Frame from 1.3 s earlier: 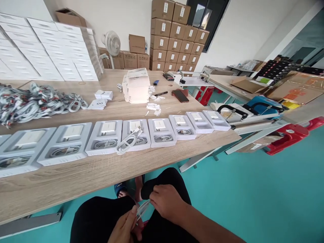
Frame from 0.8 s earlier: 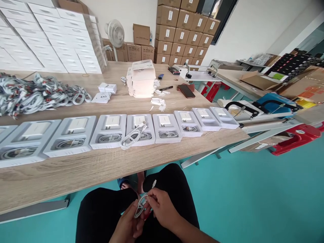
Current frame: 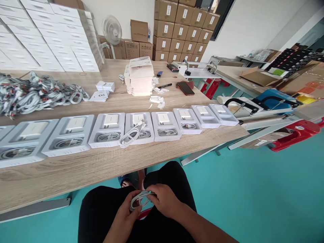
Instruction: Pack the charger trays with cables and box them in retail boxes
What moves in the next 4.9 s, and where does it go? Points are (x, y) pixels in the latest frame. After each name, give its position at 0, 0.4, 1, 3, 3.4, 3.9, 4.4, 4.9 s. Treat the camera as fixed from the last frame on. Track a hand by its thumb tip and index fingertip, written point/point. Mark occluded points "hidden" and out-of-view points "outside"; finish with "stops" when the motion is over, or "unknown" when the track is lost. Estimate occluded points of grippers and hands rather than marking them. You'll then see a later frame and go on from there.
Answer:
coiled white cable: (141, 200) (139, 201) (140, 202) (210, 120) stops
coiled white cable: (132, 135) (132, 135) (132, 135) (133, 132) (133, 134) (138, 166) (143, 203) (145, 202)
left hand: (141, 202)/(142, 193) (138, 200)/(142, 197) (141, 199)/(145, 196) (134, 149)/(134, 136) (131, 144)/(133, 137) unknown
right hand: (148, 196)/(145, 194) (151, 199)/(151, 202) (144, 192)/(144, 199) (220, 127)/(210, 119) (218, 127)/(210, 119) (177, 182)/(167, 157) (156, 195)/(156, 198) (150, 192)/(150, 196)

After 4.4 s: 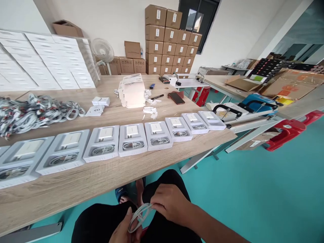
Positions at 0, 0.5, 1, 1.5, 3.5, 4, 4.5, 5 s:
coiled white cable: (140, 217) (142, 217) (142, 210) (139, 209) (198, 140) (213, 123) (210, 125) hidden
left hand: (135, 206)/(138, 229) (139, 207)/(144, 220) (138, 208)/(143, 213) (137, 206)/(140, 202) unknown
right hand: (152, 206)/(153, 210) (147, 204)/(147, 209) (146, 211)/(144, 213) (148, 203)/(146, 205) (210, 141)/(205, 138) (224, 128)/(216, 121) (215, 126)/(212, 125) (213, 127)/(209, 128)

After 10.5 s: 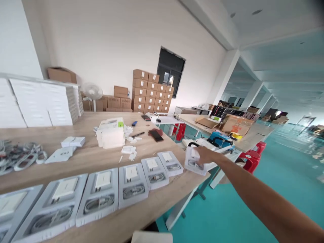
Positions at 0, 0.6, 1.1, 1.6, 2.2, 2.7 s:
coiled white cable: (195, 163) outside hidden hidden hidden hidden
white tray with charger: (195, 160) (179, 242) hidden hidden hidden hidden
right hand: (199, 165)/(193, 149) outside/(184, 210) outside/(185, 237) outside outside outside

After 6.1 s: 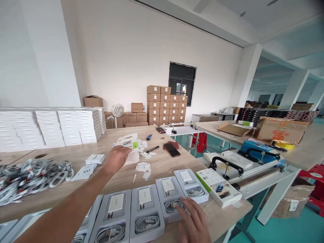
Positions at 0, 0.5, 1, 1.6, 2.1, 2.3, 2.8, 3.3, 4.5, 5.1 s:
flat white and green retail box: (127, 143) outside outside outside outside outside outside outside outside outside
white plastic hang tab: hidden hidden hidden hidden hidden hidden hidden hidden (121, 242) outside
white plastic hang tab: hidden hidden hidden hidden hidden hidden hidden hidden (120, 210) (111, 211)
right hand: (182, 223)/(176, 208) (196, 232)/(182, 213) outside outside outside outside outside (144, 170)/(146, 169) (126, 222)/(131, 221) (113, 221)/(115, 230)

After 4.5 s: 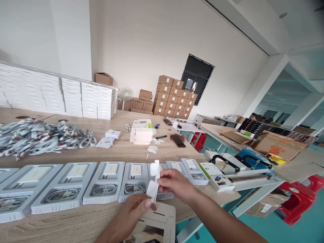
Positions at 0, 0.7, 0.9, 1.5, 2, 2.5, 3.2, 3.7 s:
flat white and green retail box: (153, 228) (150, 225) (150, 230) (151, 230) (150, 233) (149, 233) stops
white plastic hang tab: (152, 191) (143, 192) (147, 198) (147, 199) (148, 202) (149, 203) (150, 201) (147, 200)
white plastic hang tab: (155, 169) (143, 170) (148, 167) (150, 158) stops
left hand: (152, 197)/(154, 212) (148, 186)/(149, 204) (153, 195)/(151, 216) (146, 194)/(150, 210) (149, 198)/(151, 213) (151, 198)/(151, 215) (149, 196)/(150, 213) (149, 193)/(148, 211)
right hand: (157, 179)/(157, 180) (142, 178)/(143, 184) (151, 169)/(150, 175) (156, 169)/(154, 171) (156, 196)/(152, 194) (157, 196)/(155, 200) (158, 198)/(156, 196) (158, 200)/(158, 205)

